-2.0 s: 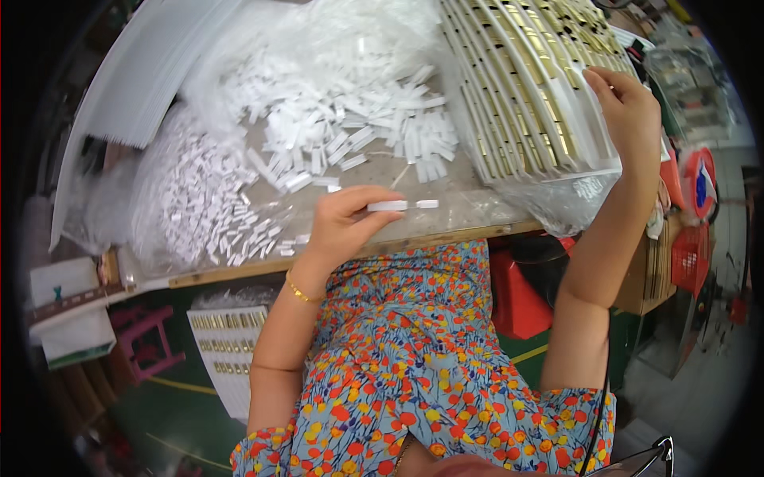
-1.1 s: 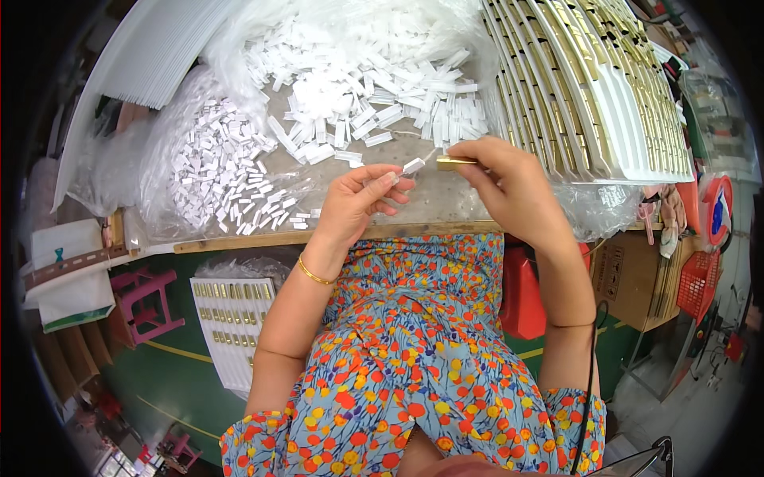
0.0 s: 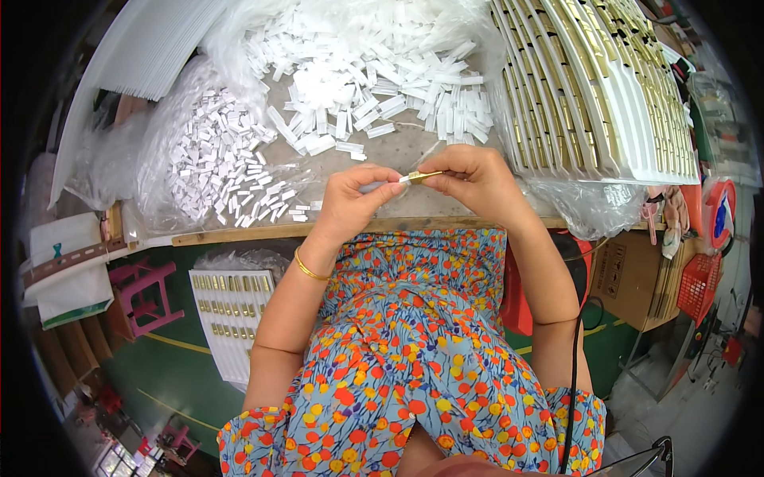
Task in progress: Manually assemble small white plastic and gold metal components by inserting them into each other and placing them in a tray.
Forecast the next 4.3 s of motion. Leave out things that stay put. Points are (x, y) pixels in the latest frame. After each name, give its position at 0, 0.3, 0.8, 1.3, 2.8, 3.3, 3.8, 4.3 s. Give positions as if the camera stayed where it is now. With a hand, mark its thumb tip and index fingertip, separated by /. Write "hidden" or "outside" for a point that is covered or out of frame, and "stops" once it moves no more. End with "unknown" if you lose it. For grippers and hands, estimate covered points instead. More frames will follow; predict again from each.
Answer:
translucent white plastic sleeve: (401, 181) (407, 185) (381, 186) (382, 202) (353, 167) (305, 203) hidden hidden
gold metal tube: (425, 175) (437, 181) (455, 183) (448, 201) (294, 179) (203, 290) hidden hidden
left hand: (400, 186)/(399, 181) (404, 191)/(405, 179) (391, 194)/(396, 185) (395, 209)/(400, 201) (355, 176)/(352, 158) (309, 206)/(306, 196) (253, 387)/(258, 387) (251, 364)/(254, 369)
right hand: (433, 180)/(428, 172) (435, 187)/(429, 178) (418, 193)/(416, 182) (419, 206)/(416, 201) (399, 165)/(394, 148) (358, 198)/(351, 180) (344, 170)/(340, 159) (342, 173)/(338, 166)

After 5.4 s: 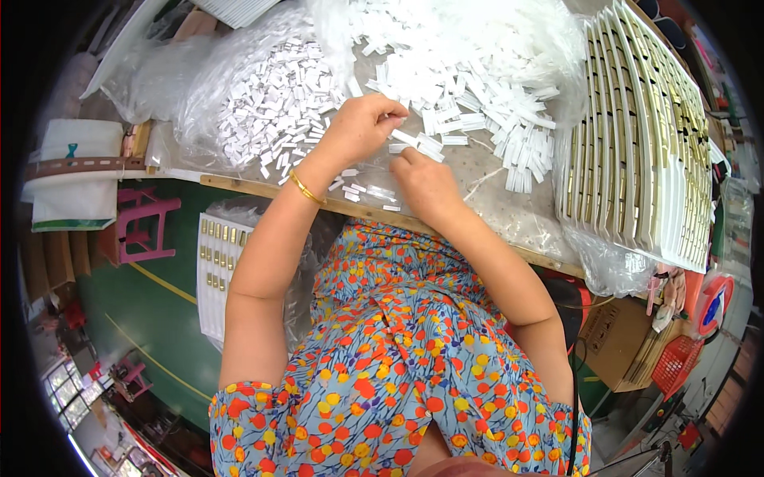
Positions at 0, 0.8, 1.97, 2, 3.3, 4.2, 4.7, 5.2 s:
translucent white plastic piece: hidden hidden hidden hidden (447, 147) (454, 153) (448, 157) (437, 159)
left hand: (397, 120)/(401, 112) (429, 192)/(430, 191) (435, 148)/(410, 142) (436, 149)/(410, 142) (449, 160)/(447, 145) (452, 165)/(453, 151) (449, 156)/(447, 151) (436, 150)/(437, 150)
right hand: (404, 175)/(400, 170) (457, 197)/(451, 183) (459, 150)/(459, 144) (457, 150)/(457, 144) (468, 149)/(470, 143) (469, 157)/(472, 152) (452, 177)/(445, 182) (442, 178)/(438, 180)

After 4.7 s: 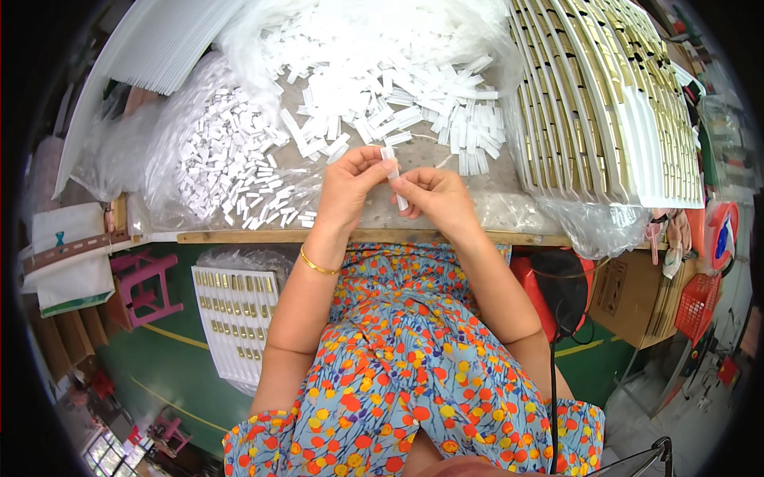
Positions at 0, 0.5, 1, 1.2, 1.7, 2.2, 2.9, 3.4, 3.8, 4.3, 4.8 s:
translucent white plastic piece: (389, 161) (379, 166) (359, 163) (359, 163) (360, 165) (369, 163) (378, 158) (382, 158) (378, 155) (384, 169) (393, 203)
small white plastic insert: (402, 203) (394, 205) (370, 198) (371, 198) (374, 197) (384, 195) (385, 191) (390, 191) hidden hidden hidden
translucent white plastic sleeve: hidden hidden hidden hidden hidden (387, 160) (388, 161) (389, 156) (383, 159) (391, 176) (396, 204)
left hand: (389, 161)/(388, 155) (376, 158)/(379, 157) (356, 158)/(356, 156) (358, 159)/(357, 157) (359, 160)/(361, 155) (367, 158)/(368, 151) (381, 167)/(379, 151) (380, 171)/(380, 151) (382, 164)/(385, 152) (378, 172)/(382, 159) (412, 226)/(410, 187)
right hand: (396, 180)/(394, 186) (387, 185)/(387, 187) (427, 113)/(424, 110) (416, 114)/(414, 109) (425, 131)/(426, 126) (397, 171)/(391, 155) (393, 176)/(392, 156) (392, 173)/(393, 154) (391, 174)/(390, 152) (394, 188)/(395, 186) (414, 218)/(423, 214)

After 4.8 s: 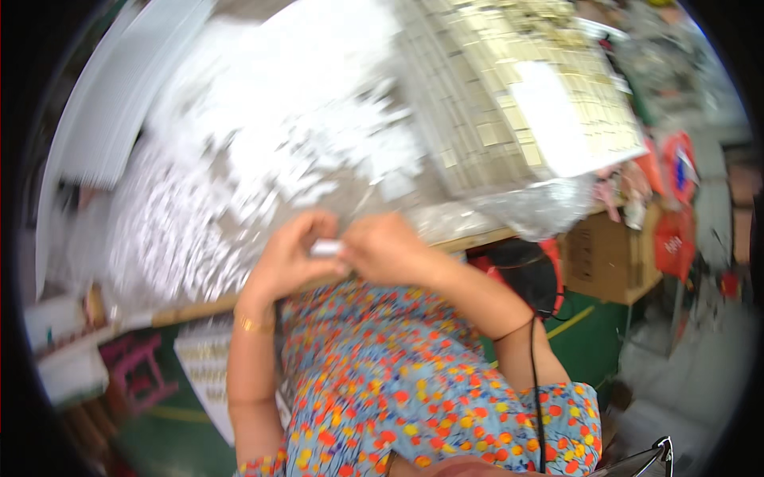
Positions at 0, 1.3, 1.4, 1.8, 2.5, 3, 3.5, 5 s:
translucent white plastic piece: (325, 248) (334, 204) (333, 206) (338, 213) (336, 222) (339, 230) (321, 242) (336, 242)
translucent white plastic sleeve: (327, 248) (337, 201) (336, 203) (340, 210) (337, 220) (341, 228) (321, 242) (337, 242)
gold metal tube: hidden (517, 58) (524, 68) (370, 213) (359, 211) (358, 220) stops
left hand: (345, 265)/(336, 229) (328, 214)/(333, 206) (326, 216)/(331, 207) (330, 221)/(334, 214) (329, 230)/(332, 223) (332, 235)/(335, 228) (340, 242)/(340, 231) (333, 238)/(329, 228)
right hand: (348, 256)/(356, 250) (517, 68)/(517, 47) (525, 71)/(523, 52) (392, 220)/(373, 202) (366, 215)/(360, 198) (365, 222)/(361, 211) (365, 227)/(361, 217) (345, 236)/(346, 229)

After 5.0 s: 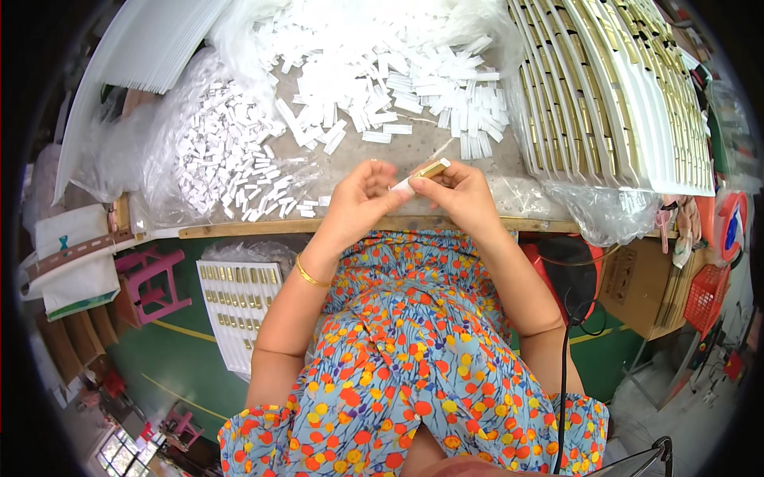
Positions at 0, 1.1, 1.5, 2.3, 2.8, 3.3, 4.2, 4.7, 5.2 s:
gold metal tube: (431, 171) (419, 183) (418, 177) hidden hidden hidden hidden hidden hidden
translucent white plastic sleeve: hidden hidden hidden hidden hidden hidden hidden (351, 169) (348, 153)
left hand: (400, 182)/(397, 171) (404, 194)/(398, 192) (395, 189)/(387, 191) (241, 355)/(243, 353) (250, 345)/(255, 347) (247, 337)/(244, 337) (228, 257)/(215, 248) (347, 175)/(362, 169) (352, 158)/(351, 153)
right hand: (414, 183)/(415, 177) (410, 195)/(418, 191) (407, 192)/(410, 188) (390, 163)/(384, 154) (388, 179)/(383, 170) (373, 118)/(370, 112) (367, 126)/(362, 121) (380, 171)/(373, 163) (414, 174)/(414, 169)

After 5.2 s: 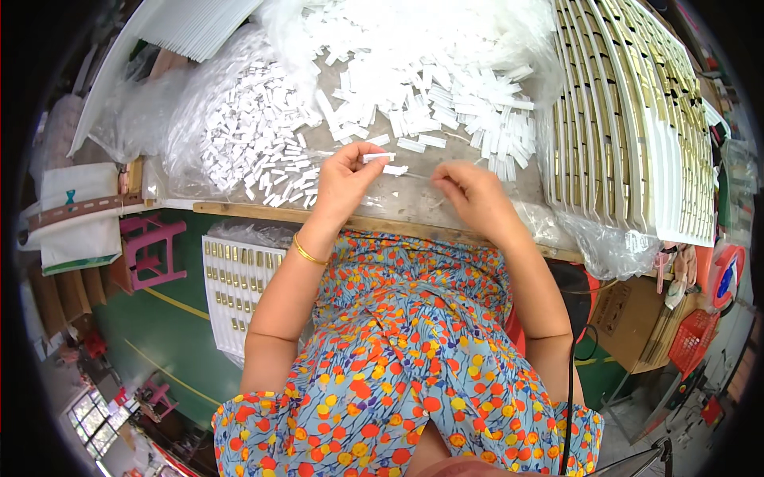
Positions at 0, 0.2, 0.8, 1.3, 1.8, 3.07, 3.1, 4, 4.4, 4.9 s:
translucent white plastic sleeve: (378, 157) (388, 161) (371, 159) (400, 177) (403, 166) (420, 160) (422, 161) (428, 167) stops
small white plastic insert: (395, 171) (395, 171) (395, 171) (395, 191) (393, 190) hidden hidden hidden hidden hidden
left hand: (382, 162)/(381, 158) (393, 162)/(391, 158) (385, 152)/(388, 155) (417, 175)/(421, 186) (415, 169)/(417, 178) (422, 164)/(427, 156) (424, 164)/(429, 155) (425, 166)/(435, 158) (425, 167)/(434, 160) (424, 160)/(433, 154)
right hand: (440, 188)/(440, 183) (446, 187)/(441, 182) (445, 184)/(439, 181) (445, 174)/(438, 174) (449, 164)/(447, 160) (436, 167)/(434, 157) (435, 167)/(434, 157) (442, 165)/(438, 156) (442, 166)/(438, 157) (437, 162)/(432, 152)

